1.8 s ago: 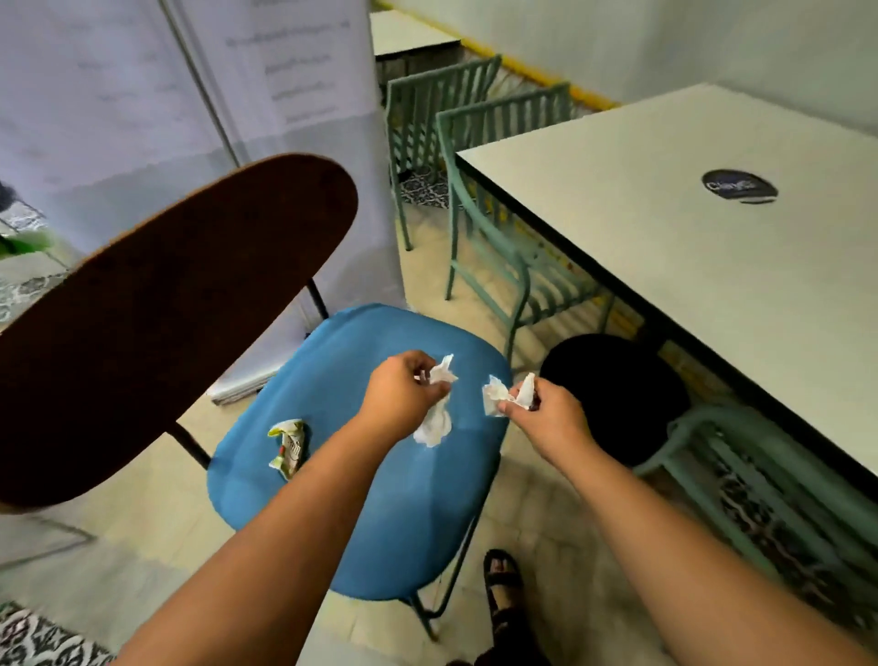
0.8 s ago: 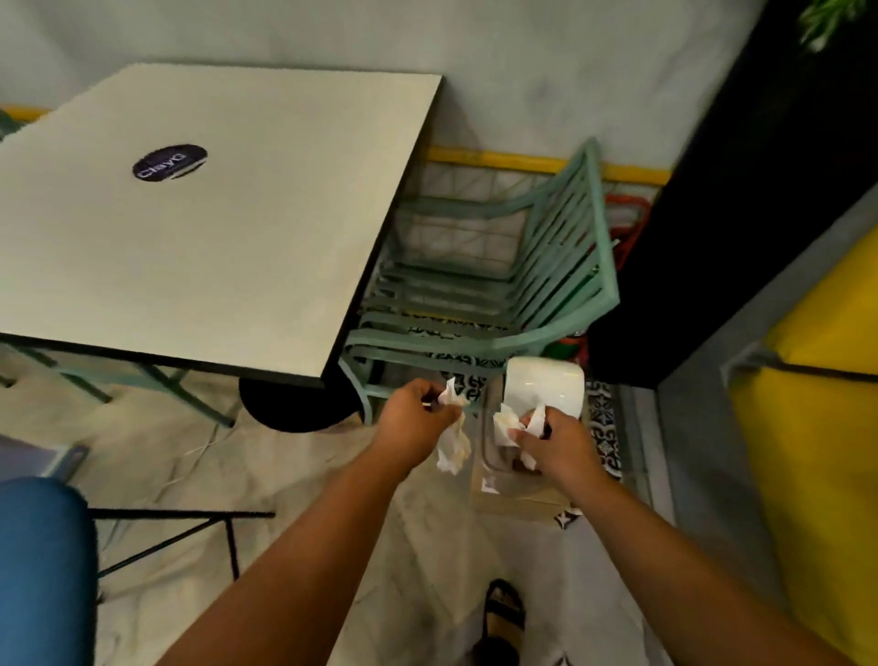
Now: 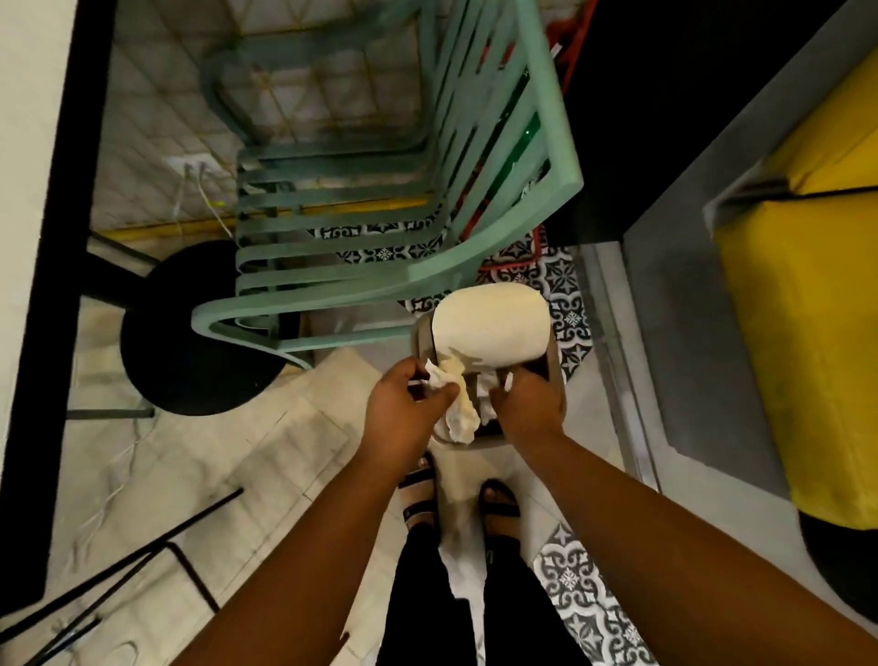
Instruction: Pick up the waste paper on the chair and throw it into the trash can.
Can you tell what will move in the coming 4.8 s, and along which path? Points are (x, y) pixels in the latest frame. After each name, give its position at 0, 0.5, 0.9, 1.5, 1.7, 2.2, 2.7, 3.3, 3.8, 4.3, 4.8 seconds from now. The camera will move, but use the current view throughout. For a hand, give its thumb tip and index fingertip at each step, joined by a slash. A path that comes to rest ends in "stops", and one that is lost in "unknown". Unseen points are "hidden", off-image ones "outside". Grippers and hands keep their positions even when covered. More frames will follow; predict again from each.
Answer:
long crumpled white tissue: (454, 400) (446, 407) (489, 410) hidden hidden hidden hidden hidden hidden hidden hidden
yellow-green snack wrapper: outside outside outside outside outside outside outside outside outside outside (343, 587)
left hand: (456, 386)/(443, 369) (447, 399)/(441, 383) (492, 399)/(490, 379) (510, 403)/(505, 379) (534, 402)/(524, 399) (334, 427)/(337, 468) outside outside outside outside (233, 593)/(234, 575)
right hand: (496, 385)/(502, 387) (466, 378)/(468, 375) (521, 414)/(528, 380) (573, 439)/(574, 420) (572, 421)/(573, 400) (381, 444)/(376, 417) outside outside outside outside (350, 562)/(356, 557)

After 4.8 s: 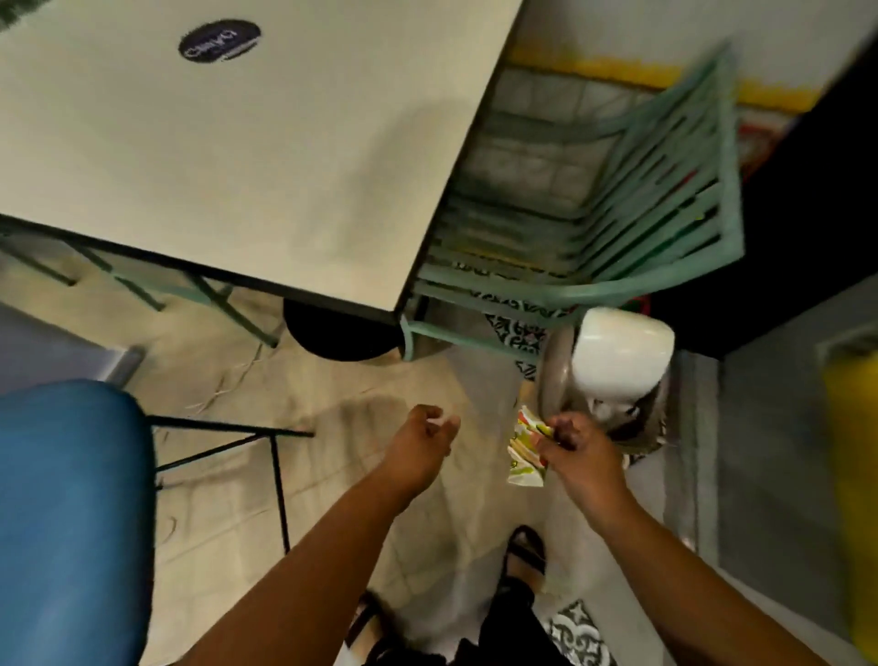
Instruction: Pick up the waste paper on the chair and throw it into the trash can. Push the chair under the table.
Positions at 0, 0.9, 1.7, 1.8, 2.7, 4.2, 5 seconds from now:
yellow-green snack wrapper: (528, 448) (607, 418) hidden hidden hidden hidden hidden
white trash can swing lid: (621, 356) (621, 356) (640, 377) (639, 373) (637, 394) hidden hidden
blue chair with wooden backrest: (62, 522) (62, 522) (62, 522) (62, 522) (62, 522) (118, 450) (149, 441)
left hand: (458, 414)/(445, 412) (609, 401)/(584, 374) (599, 406)/(581, 379) (600, 406)/(583, 378) (575, 393)/(545, 374) unknown
right hand: (529, 440)/(544, 433) (641, 406)/(634, 407) (641, 382)/(643, 388) (658, 376)/(673, 359) (634, 404)/(654, 351) unknown

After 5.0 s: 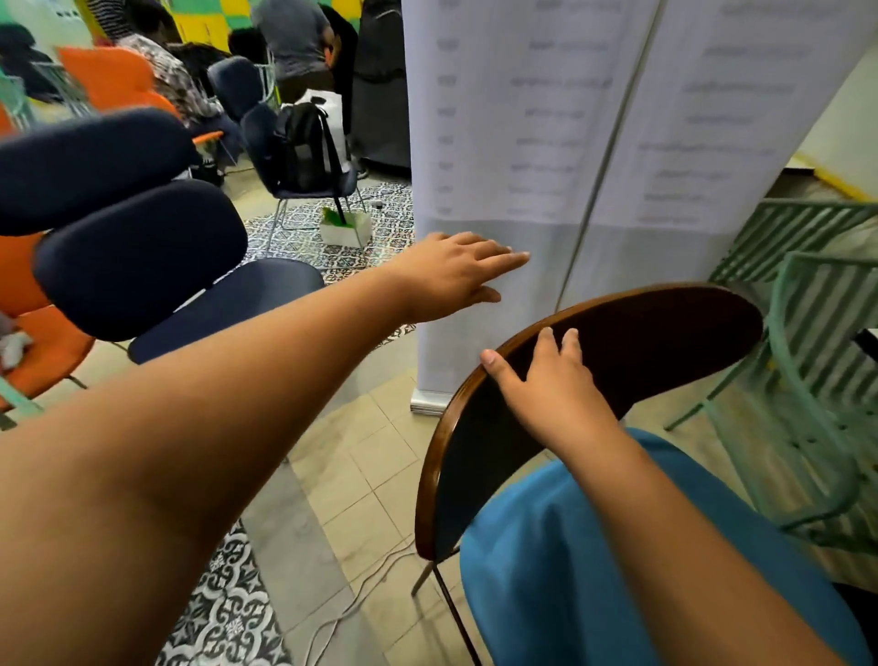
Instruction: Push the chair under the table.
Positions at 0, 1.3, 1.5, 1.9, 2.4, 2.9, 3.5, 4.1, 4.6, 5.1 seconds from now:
blue chair with wooden backrest: (617, 529) (551, 494) (558, 481) (543, 426) (560, 406) (649, 484) (722, 591) (738, 600) (777, 596) (857, 581)
left hand: (500, 292)/(527, 246) (558, 320)/(601, 315) (564, 326)/(601, 313) (551, 330)/(591, 315) (551, 347)/(603, 328) (637, 451)/(664, 412) (682, 461)/(694, 411) (692, 470)/(700, 414) (738, 489)/(731, 431) (847, 470)/(832, 418)
right hand: (484, 348)/(543, 319) (499, 336)/(544, 324) (503, 342)/(542, 339) (489, 353)/(485, 372) (517, 367)/(537, 411) (642, 518)/(725, 620) outside outside outside outside

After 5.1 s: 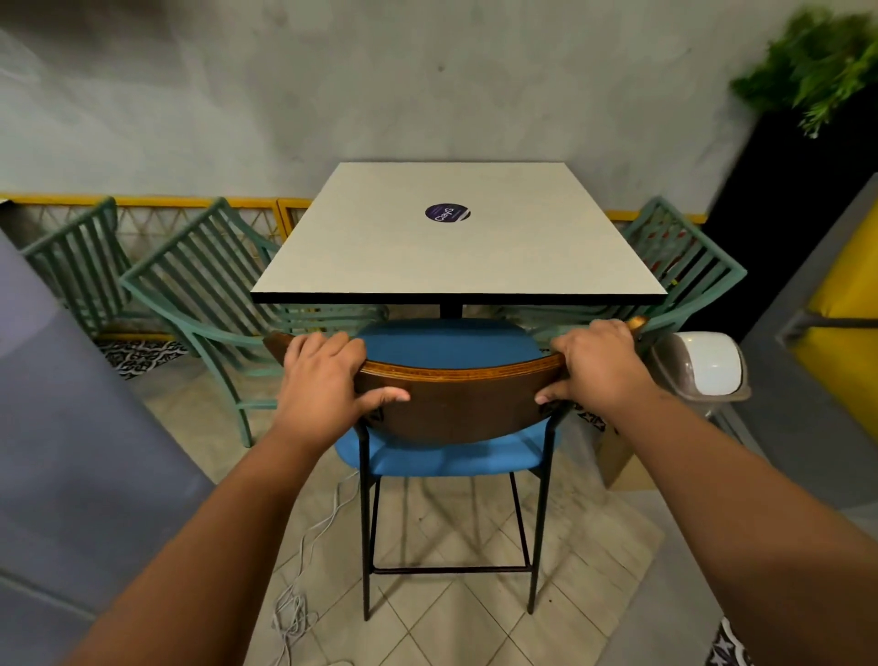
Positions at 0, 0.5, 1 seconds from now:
blue chair with wooden backrest: (453, 409) (440, 390) (425, 425)
left hand: (406, 389)/(357, 372) (401, 363)/(355, 345) (391, 353)/(354, 329)
right hand: (533, 401)/(566, 368) (520, 373)/(553, 348) (482, 372)/(512, 330)

